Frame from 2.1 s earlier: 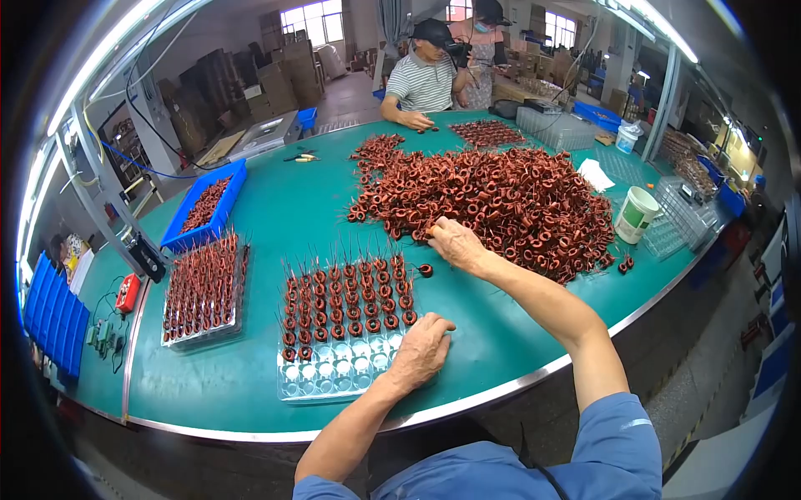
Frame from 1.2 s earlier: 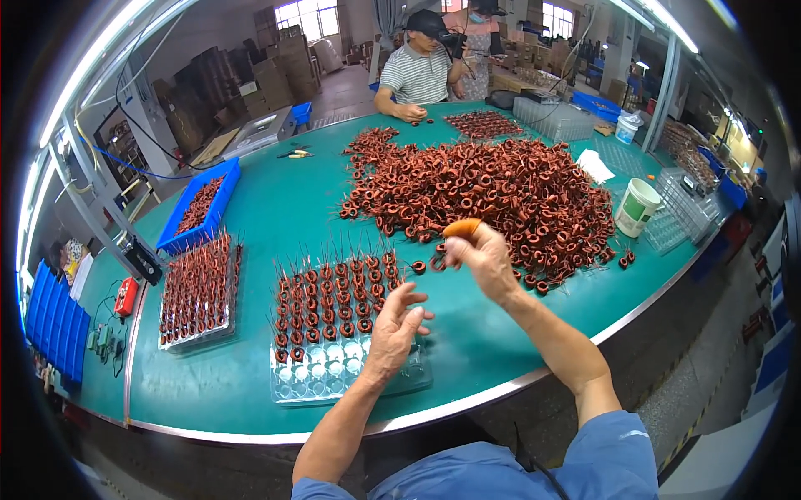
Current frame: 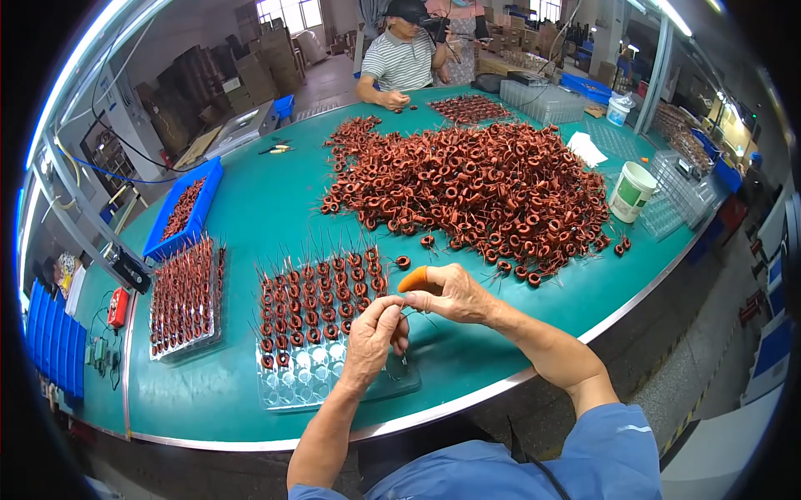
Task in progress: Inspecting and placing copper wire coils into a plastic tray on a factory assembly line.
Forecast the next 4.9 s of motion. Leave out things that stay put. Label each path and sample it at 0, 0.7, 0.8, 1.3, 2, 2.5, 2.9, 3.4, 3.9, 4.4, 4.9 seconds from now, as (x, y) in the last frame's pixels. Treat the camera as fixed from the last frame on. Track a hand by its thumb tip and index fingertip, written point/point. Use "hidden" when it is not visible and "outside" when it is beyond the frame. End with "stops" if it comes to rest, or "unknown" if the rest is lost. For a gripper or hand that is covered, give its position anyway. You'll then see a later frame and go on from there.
copper wire ring coil: (398, 309) (391, 312) (388, 315) (384, 305) (382, 298) (378, 300) (390, 309) (383, 308) (386, 315) (392, 317) (383, 305)
left hand: (395, 308)/(406, 304) (383, 303)/(396, 304) (381, 303)/(395, 304) (376, 292)/(388, 297) (390, 301)/(389, 284) (389, 301)/(392, 286) (374, 298)/(401, 312) (387, 307)/(391, 296) (390, 315)/(395, 305) (387, 324)/(399, 304) (394, 315)/(387, 294)
right hand: (407, 296)/(405, 291) (406, 289)/(410, 283) (405, 288)/(407, 283) (416, 268)/(402, 281) (410, 276)/(404, 284) (424, 256)/(415, 274) (420, 258)/(411, 269) (418, 261)/(413, 275) (417, 265)/(413, 279) (418, 263)/(414, 279) (411, 272)/(407, 293)

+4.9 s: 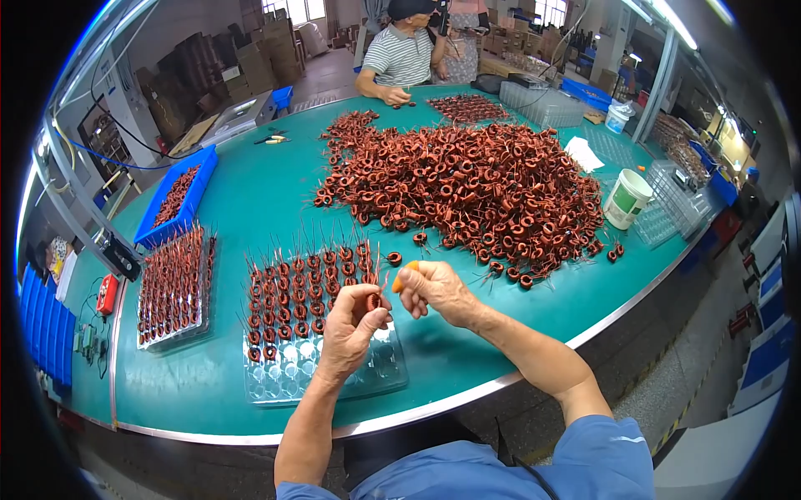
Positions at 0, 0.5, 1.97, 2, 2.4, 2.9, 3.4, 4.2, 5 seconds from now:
left hand: (384, 312)/(377, 291) (393, 322)/(390, 306) (384, 303)/(382, 289) (382, 302)/(380, 288) (392, 308)/(391, 290) (396, 309)/(394, 290) (385, 303)/(380, 282) (389, 302)/(383, 279) (389, 300)/(392, 298)
right hand: (403, 269)/(398, 290) (395, 290)/(399, 305) (396, 292)/(399, 276) (395, 293)/(398, 271) (401, 288)/(402, 279) (406, 292)/(410, 293) (404, 288)/(408, 291) (396, 290)/(398, 295) (397, 291)/(390, 281)

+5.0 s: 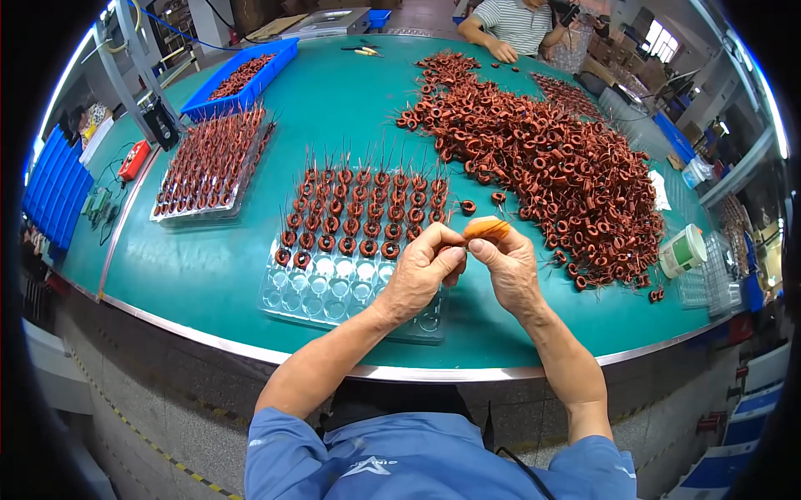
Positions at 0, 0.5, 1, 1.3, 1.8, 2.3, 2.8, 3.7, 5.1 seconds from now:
copper wire ring coil: (451, 249) (441, 240) (453, 252) (376, 229) (323, 262) stops
copper wire ring coil: (467, 207) (467, 207) (467, 207) (467, 207) (468, 207) (469, 206) (474, 229) (472, 262) (456, 249)
left hand: (461, 248)/(462, 247) (448, 234)/(455, 237) (471, 256)/(465, 233) (483, 287)/(494, 270) (486, 310)/(491, 301) (480, 312)/(486, 305) (457, 256)/(456, 215) (471, 276)/(475, 246) (456, 243)/(461, 245)
right hand: (474, 242)/(468, 228) (485, 235)/(483, 229) (477, 243)/(476, 235) (404, 211)/(401, 202) (362, 197)/(364, 185) (474, 214)/(478, 192) (472, 231)/(469, 226) (485, 238)/(478, 238) (491, 232)/(480, 236)

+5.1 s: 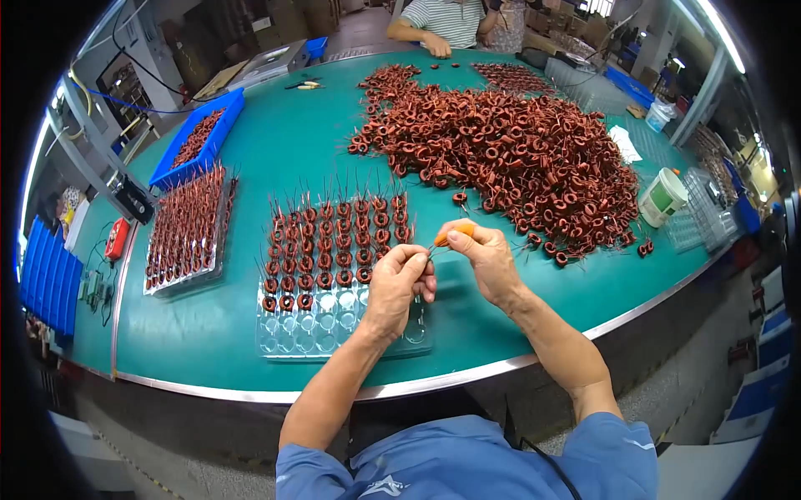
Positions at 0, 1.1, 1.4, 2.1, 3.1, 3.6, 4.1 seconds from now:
copper wire ring coil: (419, 260) (406, 256) (404, 258) (414, 273) (401, 255) (419, 271) (420, 272)
left hand: (421, 253)/(427, 254) (421, 259)/(418, 244) (418, 259)/(419, 250) (423, 257)/(433, 251) (411, 255)/(411, 245) (425, 281)/(426, 262) (425, 286)/(427, 267)
right hand: (451, 234)/(443, 240) (445, 227)/(436, 247) (441, 231)/(434, 237) (448, 228)/(439, 237) (451, 228)/(451, 230) (435, 249)/(436, 261) (434, 258)/(438, 265)

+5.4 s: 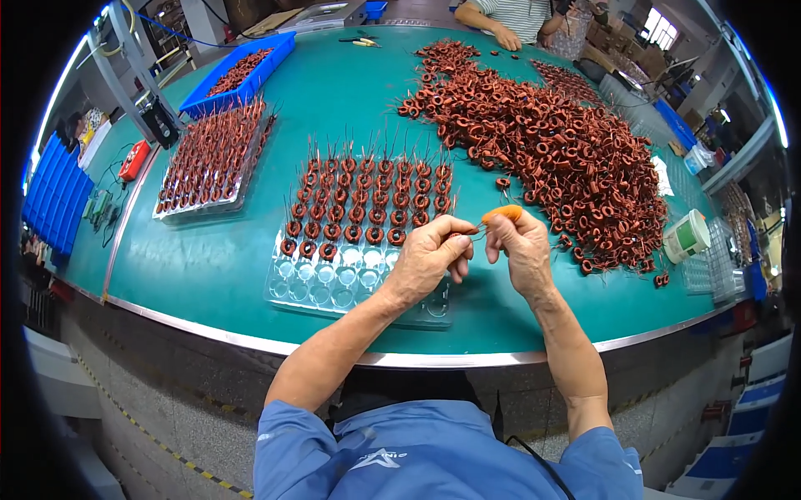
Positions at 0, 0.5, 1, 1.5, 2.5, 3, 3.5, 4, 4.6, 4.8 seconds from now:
copper wire ring coil: (458, 237) (455, 239) (396, 225) (350, 253) stops
copper wire ring coil: (502, 184) (502, 184) (502, 184) (502, 184) (498, 200) (468, 245) (468, 262) (453, 287) (444, 284) (442, 274)
left hand: (465, 237)/(474, 233) (467, 240)/(468, 225) (491, 287)/(500, 278) (492, 299)/(500, 291) (489, 289)/(497, 281) (474, 235)/(484, 237) (482, 279)/(488, 244) (461, 285)/(463, 264) (447, 273)/(453, 269) (443, 264)/(450, 262)
right hand: (494, 215)/(483, 217) (485, 229)/(487, 210) (418, 209)/(415, 202) (362, 229)/(364, 209) (502, 210)/(509, 192) (481, 255)/(490, 215) (503, 243)/(479, 248) (484, 284)/(489, 276) (486, 258)/(470, 260) (498, 247)/(471, 243)

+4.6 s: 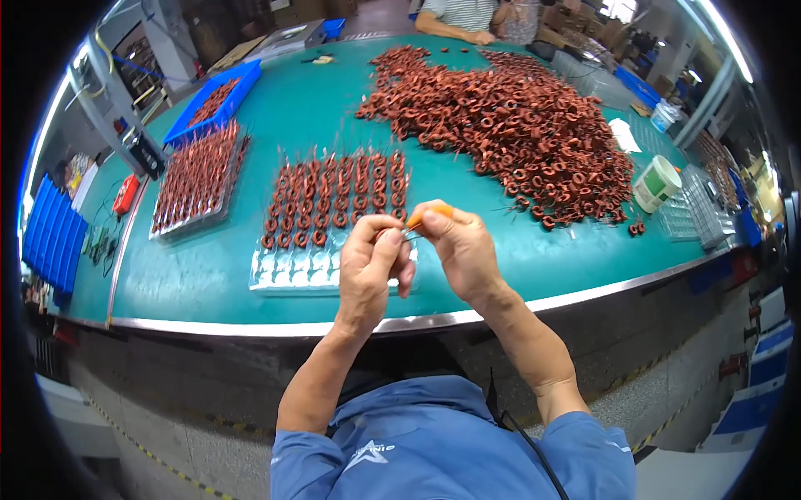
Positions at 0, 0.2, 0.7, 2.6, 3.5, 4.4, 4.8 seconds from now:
copper wire ring coil: (389, 236) (388, 230) (387, 236) (374, 253) (387, 271) (406, 271) (398, 274)
left hand: (393, 229)/(400, 227) (390, 223)/(399, 222) (405, 243)/(405, 226) (383, 252)/(398, 246) (395, 270)/(404, 265) (409, 289)/(410, 261) (402, 293)/(411, 277)
right hand: (429, 213)/(416, 218) (438, 202)/(417, 205) (432, 223)/(416, 238) (429, 235)/(421, 217) (423, 256)/(417, 257) (424, 257)/(419, 273) (418, 266)/(415, 280)

